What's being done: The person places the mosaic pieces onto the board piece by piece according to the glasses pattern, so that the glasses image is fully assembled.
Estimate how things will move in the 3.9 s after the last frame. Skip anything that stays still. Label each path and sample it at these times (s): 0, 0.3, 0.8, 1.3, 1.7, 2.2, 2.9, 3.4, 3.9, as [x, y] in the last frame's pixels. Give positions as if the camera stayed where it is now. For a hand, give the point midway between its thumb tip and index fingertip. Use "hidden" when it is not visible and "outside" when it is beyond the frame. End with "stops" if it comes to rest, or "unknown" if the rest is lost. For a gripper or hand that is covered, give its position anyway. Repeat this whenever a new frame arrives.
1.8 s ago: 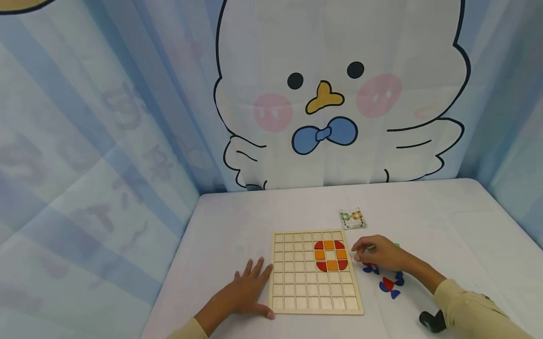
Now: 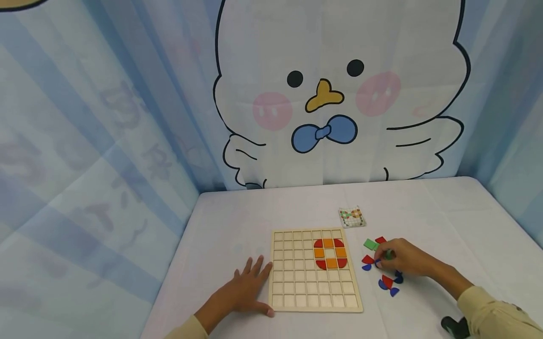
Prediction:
blue semicircle tile: [378, 264] [379, 263] [375, 262] [358, 267] [347, 270] [346, 273] stops
right hand: [375, 264] [378, 266] [371, 261] [356, 268] [344, 272] [346, 274] [345, 274] [348, 264] [364, 265]

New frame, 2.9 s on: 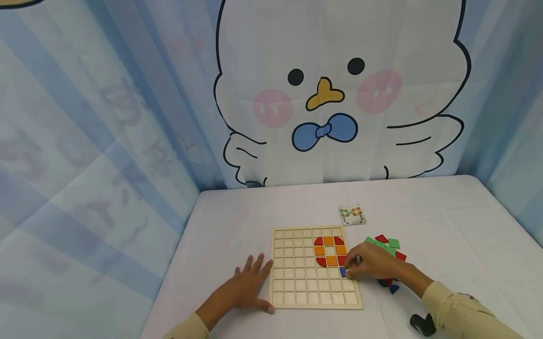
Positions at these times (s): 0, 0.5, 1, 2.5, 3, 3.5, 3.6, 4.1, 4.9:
right hand: [344, 272] [348, 262] [364, 263] [361, 268] [363, 267] [364, 262] [364, 263] [372, 267] [352, 275]

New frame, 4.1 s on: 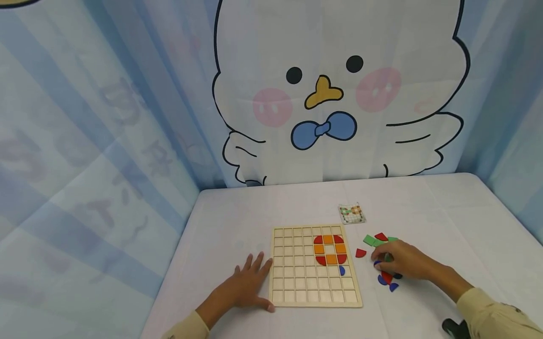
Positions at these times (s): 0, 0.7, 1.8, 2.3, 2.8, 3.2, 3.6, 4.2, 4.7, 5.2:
blue semicircle tile: [377, 263] [357, 270] [349, 279] [348, 281] stops
blue semicircle tile: [381, 281] [381, 281] [381, 281] [381, 281] [381, 281] [381, 281] [381, 281] [378, 278] [377, 277] [373, 270]
right hand: [371, 265] [351, 273] [347, 282] [349, 281] [347, 282] [349, 276] [375, 268] [375, 278] [374, 279] [370, 272]

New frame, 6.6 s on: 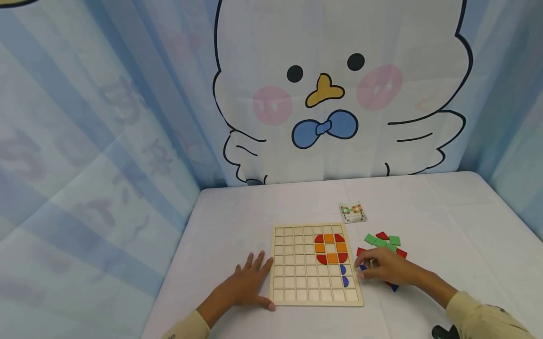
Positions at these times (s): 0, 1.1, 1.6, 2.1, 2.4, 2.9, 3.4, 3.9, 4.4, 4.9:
blue semicircle tile: [363, 267] [345, 275] [344, 280] [341, 287] [340, 291] stops
right hand: [355, 270] [341, 279] [338, 283] [337, 292] [334, 296] [337, 294] [338, 294] [339, 294] [340, 284] [349, 271]

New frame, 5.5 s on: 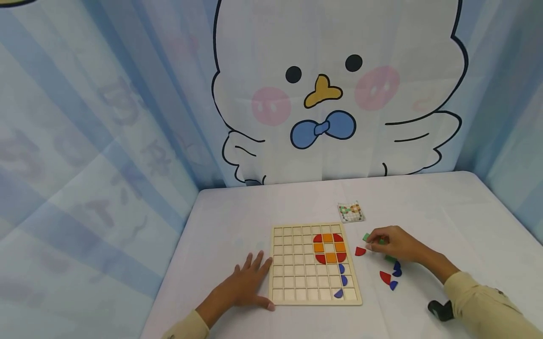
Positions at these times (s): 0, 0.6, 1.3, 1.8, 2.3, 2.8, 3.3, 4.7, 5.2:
green square tile: [367, 237] [368, 237] [366, 236] [358, 232] [339, 235] [326, 239] [319, 240] [310, 245] [308, 247]
right hand: [365, 245] [366, 237] [362, 238] [354, 233] [337, 235] [326, 238] [319, 239] [311, 243] [310, 245]

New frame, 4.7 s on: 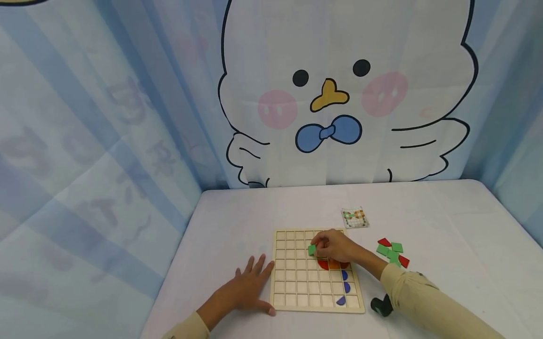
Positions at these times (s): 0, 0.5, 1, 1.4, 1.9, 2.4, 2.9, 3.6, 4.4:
right hand: [314, 248] [313, 250] [312, 251] [313, 252] [316, 248] [362, 236] [390, 243] [392, 246] [388, 243]

